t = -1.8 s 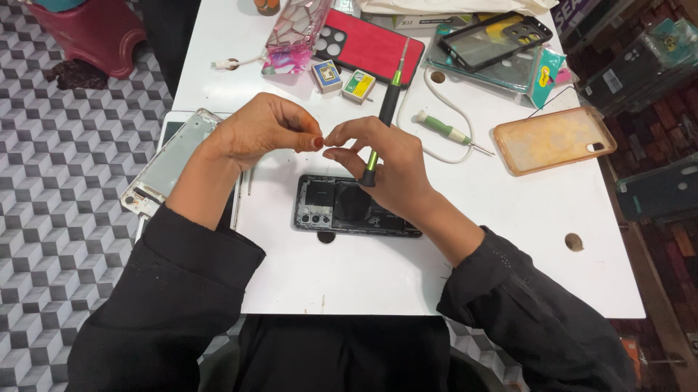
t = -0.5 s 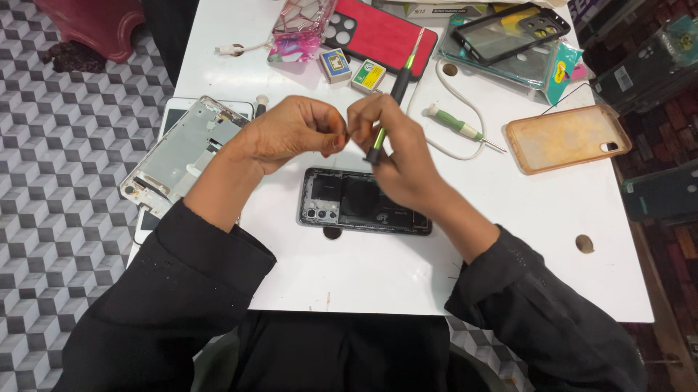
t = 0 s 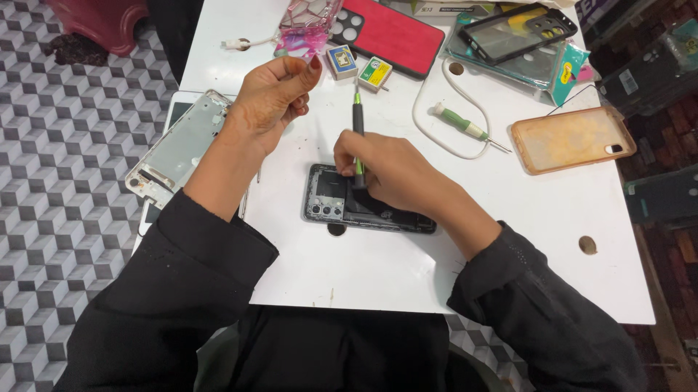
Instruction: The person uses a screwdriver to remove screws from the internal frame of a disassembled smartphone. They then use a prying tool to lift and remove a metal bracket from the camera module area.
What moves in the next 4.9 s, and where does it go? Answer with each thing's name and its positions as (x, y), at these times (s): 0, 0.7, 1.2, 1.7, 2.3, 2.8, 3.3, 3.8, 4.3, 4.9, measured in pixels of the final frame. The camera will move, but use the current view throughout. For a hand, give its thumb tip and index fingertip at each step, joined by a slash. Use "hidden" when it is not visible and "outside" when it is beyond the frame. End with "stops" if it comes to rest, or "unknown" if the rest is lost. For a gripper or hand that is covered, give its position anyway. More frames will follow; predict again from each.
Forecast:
black and green precision screwdriver: (358, 125) (371, 116) (373, 115) (349, 130) (341, 137) (343, 143) (339, 154) (434, 76) (393, 92) (376, 97)
left hand: (318, 70)/(309, 77) (337, 129)/(316, 118) (336, 173)/(316, 151) (297, 173)/(275, 147) (300, 171)/(278, 145) (301, 171)/(279, 145) (305, 127)/(277, 118) (280, 72)/(255, 76) unknown
right hand: (373, 175)/(349, 160) (383, 173)/(362, 150) (376, 175)/(356, 149) (344, 182)/(329, 156) (339, 185)/(320, 165) (337, 191)/(323, 174) (336, 205)/(323, 183) (472, 71)/(418, 67) (375, 101)/(382, 85) (373, 100)/(415, 58)

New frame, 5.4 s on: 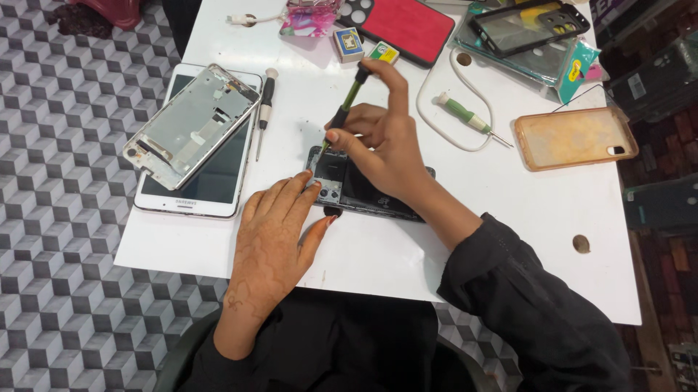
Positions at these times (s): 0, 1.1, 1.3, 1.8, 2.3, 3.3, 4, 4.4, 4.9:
black and green precision screwdriver: (340, 118) (319, 148) (317, 147) (319, 151) (328, 149) (317, 155) (321, 167) (325, 164) (325, 159)
opened black smartphone: (370, 185) (370, 193) (369, 193) (367, 195) (366, 195) (365, 200) stops
left hand: (327, 220)/(314, 185) (320, 219)/(311, 214) (315, 218)/(311, 218) (311, 217)/(303, 220) (311, 220)/(299, 223) (320, 230)/(298, 232) (304, 225)/(297, 233) stops
right hand: (334, 133)/(369, 63) (316, 162)/(323, 101) (324, 164)/(329, 116) (329, 154)/(337, 126) (325, 155)/(343, 130) (315, 170)/(343, 131) (317, 173)/(335, 155) (323, 171)/(340, 147) (315, 175)/(350, 145)

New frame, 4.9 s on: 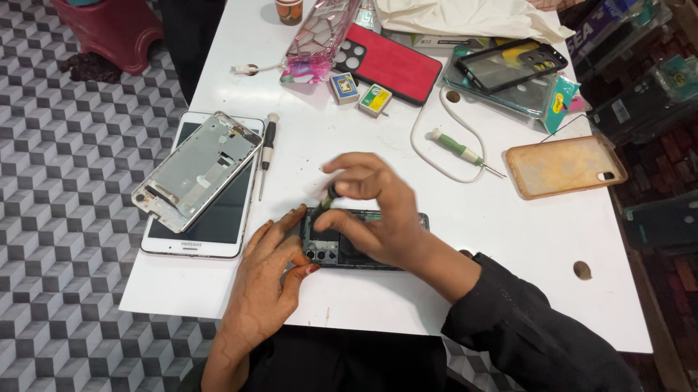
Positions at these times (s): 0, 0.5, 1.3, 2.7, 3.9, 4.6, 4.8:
black and green precision screwdriver: (325, 203) (324, 216) (316, 222) (406, 131) (323, 170) (375, 173) (378, 170)
right hand: (316, 219)/(347, 189) (306, 242)/(345, 207) (302, 242)/(328, 220) (394, 125)/(412, 83) (323, 175)/(310, 166) (364, 186)/(354, 175) (361, 186)/(357, 174)

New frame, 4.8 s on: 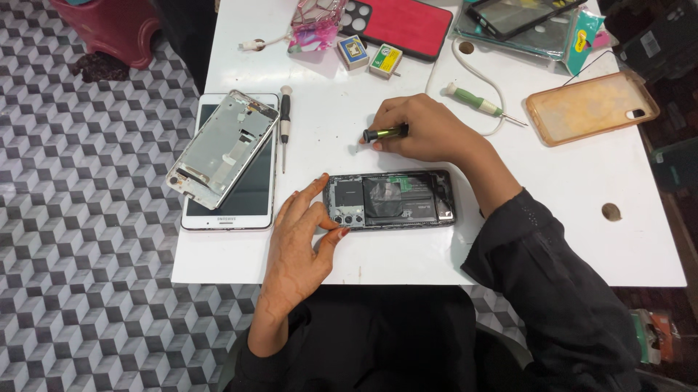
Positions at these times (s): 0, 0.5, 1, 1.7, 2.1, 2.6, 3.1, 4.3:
black and green precision screwdriver: (393, 132) (386, 129) (388, 121) (368, 134) (365, 159) (360, 194) (359, 195) (350, 161)
left hand: (343, 229)/(333, 233) (342, 230)/(330, 233) (340, 231)/(326, 234) (341, 230)/(328, 234) (344, 234)/(317, 182) (348, 235)/(308, 173) (349, 236)/(317, 179) (362, 242)/(348, 215)
right hand: (377, 150)/(372, 138) (367, 145)/(368, 134) (370, 139)/(368, 126) (369, 139)/(365, 131) (358, 172)/(353, 163) (359, 210)/(356, 203) (358, 211)/(359, 204) (342, 150)/(352, 122)

